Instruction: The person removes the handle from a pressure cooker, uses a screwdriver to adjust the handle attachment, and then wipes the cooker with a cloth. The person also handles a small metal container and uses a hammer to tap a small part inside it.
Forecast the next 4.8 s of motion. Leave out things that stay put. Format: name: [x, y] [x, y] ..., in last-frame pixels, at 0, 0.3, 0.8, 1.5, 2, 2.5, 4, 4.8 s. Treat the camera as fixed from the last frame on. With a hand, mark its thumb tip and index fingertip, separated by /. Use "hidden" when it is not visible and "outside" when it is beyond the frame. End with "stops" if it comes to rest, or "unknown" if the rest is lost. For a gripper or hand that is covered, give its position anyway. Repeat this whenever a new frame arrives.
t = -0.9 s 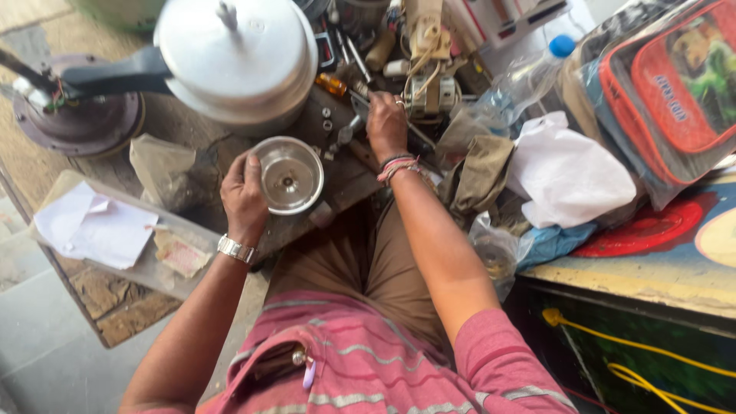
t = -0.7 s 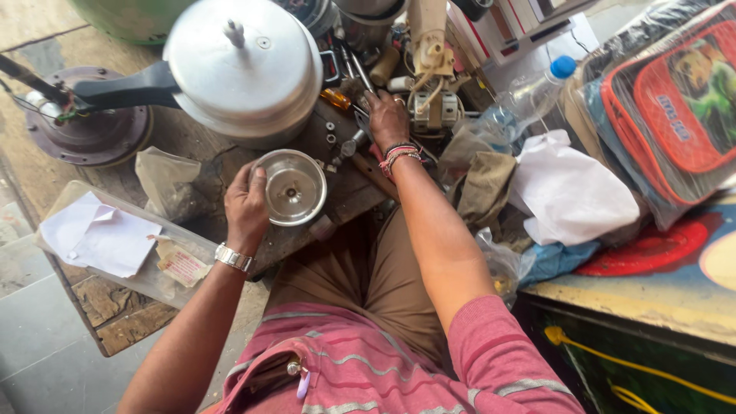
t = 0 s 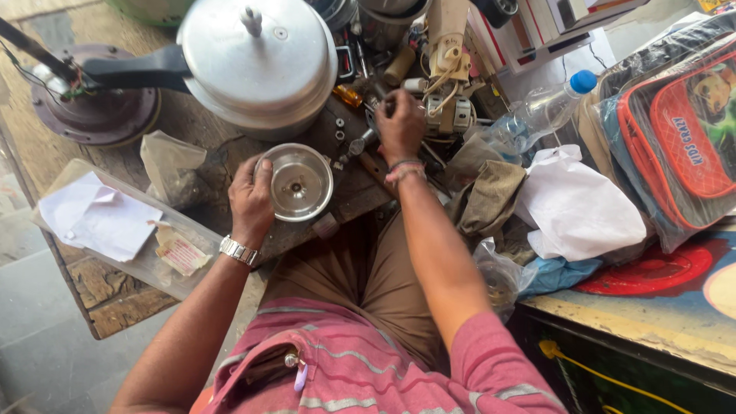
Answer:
ball-peen hammer with wooden handle: [370, 163] [370, 163] [366, 178] [370, 174] [378, 181] [373, 185] [372, 205] [306, 209]
metal punch rod: [385, 102] [408, 244] [256, 174] [275, 194] [280, 192] [284, 194] [272, 185] [281, 186]
left hand: [267, 163]/[270, 155] [313, 223]/[286, 191] [274, 193]/[276, 173] [295, 201]/[293, 182] [299, 201]/[294, 185] [300, 206]/[295, 192] [293, 190]/[284, 182] [299, 194]/[289, 184]
right hand: [383, 105]/[390, 101] [390, 233]/[398, 234] [367, 218]/[373, 196] [365, 203]/[379, 182] [375, 224]/[383, 199] [367, 233]/[378, 202] [374, 251]/[385, 207] [318, 244]/[324, 194]

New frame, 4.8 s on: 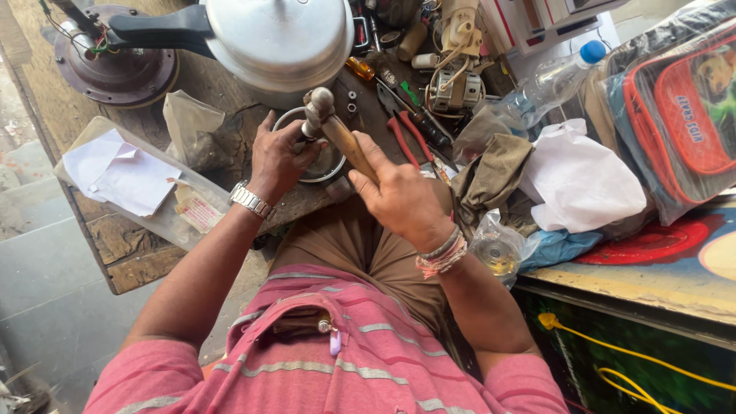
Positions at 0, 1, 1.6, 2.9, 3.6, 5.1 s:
small steel mixer jar with black base: [313, 147] [313, 147] [313, 147] [297, 135] [307, 142] [227, 120]
ball-peen hammer with wooden handle: [342, 138] [394, 150] [380, 155] [384, 151] stops
metal punch rod: [307, 133] [264, 110] [239, 132] hidden hidden hidden
small black jar coupler: hidden hidden hidden [330, 141] hidden [387, 172]
left hand: [324, 142]/[314, 133] [289, 113]/[286, 107] [257, 164]/[260, 164] [237, 134]/[275, 147] [248, 133]/[268, 142] [249, 160]/[220, 151]
right hand: [350, 176]/[357, 128] [391, 178]/[404, 149] [392, 187]/[385, 156] [363, 172]/[370, 151] [332, 181]/[329, 174] [382, 177]/[382, 149]

